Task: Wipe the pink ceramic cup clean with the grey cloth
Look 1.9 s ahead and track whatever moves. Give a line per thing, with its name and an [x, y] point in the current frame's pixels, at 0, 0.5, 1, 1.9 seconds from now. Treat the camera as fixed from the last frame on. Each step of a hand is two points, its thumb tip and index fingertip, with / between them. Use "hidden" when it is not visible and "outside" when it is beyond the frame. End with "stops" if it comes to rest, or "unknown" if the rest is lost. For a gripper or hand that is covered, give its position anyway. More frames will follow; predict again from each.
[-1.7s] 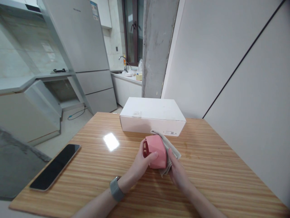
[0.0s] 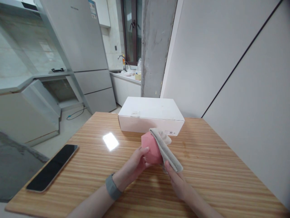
grey cloth: [166, 150] [168, 151] [172, 150] [213, 201]
left hand: [150, 148]/[157, 144] [151, 148]/[151, 137] [145, 142]/[151, 140] [150, 142]/[155, 143]
right hand: [164, 162]/[159, 151] [170, 151]/[162, 145] [187, 139]/[176, 138] [218, 189]/[211, 171]

